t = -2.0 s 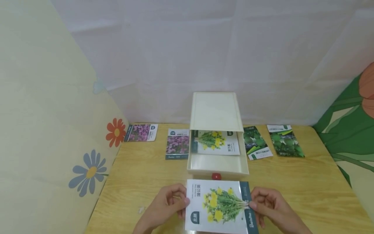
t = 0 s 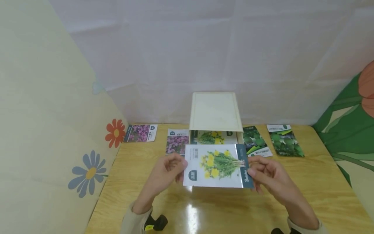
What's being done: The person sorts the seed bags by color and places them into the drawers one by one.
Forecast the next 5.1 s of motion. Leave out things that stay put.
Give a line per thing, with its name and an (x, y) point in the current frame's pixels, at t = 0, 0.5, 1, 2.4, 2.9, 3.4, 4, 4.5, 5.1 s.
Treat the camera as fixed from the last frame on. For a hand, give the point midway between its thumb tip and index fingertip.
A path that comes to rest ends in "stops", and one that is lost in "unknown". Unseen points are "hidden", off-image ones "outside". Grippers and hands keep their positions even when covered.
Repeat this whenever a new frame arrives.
yellow dandelion seed packet: (217, 166) (216, 157) (216, 151) (219, 147) (220, 149) (219, 149) (219, 153) stops
left hand: (188, 166) (189, 160) (189, 155) (193, 155) (192, 157) (193, 161) (190, 164) (190, 161) (189, 146)
right hand: (250, 169) (249, 161) (249, 158) (248, 155) (248, 161) (248, 163) (248, 167) (249, 168) (233, 181)

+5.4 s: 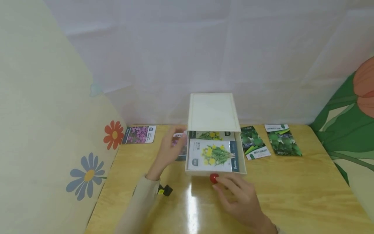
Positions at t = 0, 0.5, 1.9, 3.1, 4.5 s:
white upper drawer with red knob: (215, 157) (216, 156) (217, 154) (216, 148) (215, 143)
left hand: (188, 132) (195, 122) stops
right hand: (217, 185) (211, 182) (213, 179) (213, 168) (211, 155)

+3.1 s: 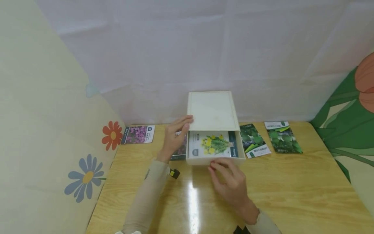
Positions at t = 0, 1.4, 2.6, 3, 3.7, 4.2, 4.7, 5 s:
white upper drawer with red knob: (214, 148) (214, 143) (213, 138) (213, 137) stops
right hand: (212, 168) (211, 155) (210, 144) (210, 142) (211, 140) (211, 139) (214, 141) (216, 146)

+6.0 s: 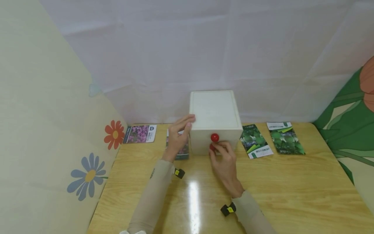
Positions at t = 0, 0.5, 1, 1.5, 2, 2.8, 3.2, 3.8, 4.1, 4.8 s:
white lower drawer with red knob: (213, 148) (213, 148) (213, 148) (214, 148) (214, 149) (214, 152) (215, 153) (215, 156) (214, 158) (216, 161)
right hand: (213, 148) (213, 149) (213, 151) (214, 154) (214, 158) (214, 167) (214, 170) (215, 177) (214, 181) (217, 189)

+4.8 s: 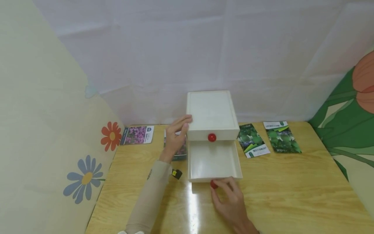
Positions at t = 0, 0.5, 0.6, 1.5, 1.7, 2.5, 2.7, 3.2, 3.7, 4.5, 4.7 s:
purple flower seed packet: (181, 151) (181, 151) (181, 151) (181, 151) (181, 151) (178, 144) (177, 146) (175, 150) (174, 156) (172, 158) (170, 160)
left hand: (190, 123) (190, 123) (190, 123) (191, 122) (190, 122) (183, 146) (182, 149) (180, 153) (174, 151) (168, 148) (167, 149)
right hand: (215, 188) (214, 194) (214, 194) (214, 192) (214, 194) (198, 217) (193, 219) (188, 223) (184, 211) (176, 188) (176, 183)

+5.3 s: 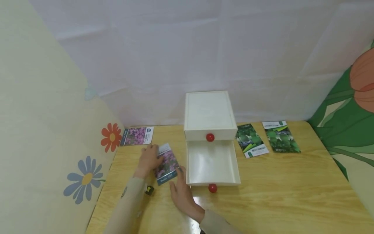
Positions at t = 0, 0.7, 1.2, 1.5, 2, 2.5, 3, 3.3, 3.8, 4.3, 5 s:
purple flower seed packet: (166, 164) (162, 167) (160, 169) (157, 169) (154, 170) (151, 170) (148, 170) (151, 170) (158, 169) (170, 169) (186, 168)
left hand: (161, 153) (157, 155) (150, 156) (146, 157) (142, 158) (137, 156) (135, 155) (136, 156) (140, 158) (150, 163) (165, 168)
right hand: (174, 176) (173, 174) (171, 175) (169, 176) (167, 175) (165, 173) (161, 175) (165, 175) (177, 174) (193, 170) (211, 164)

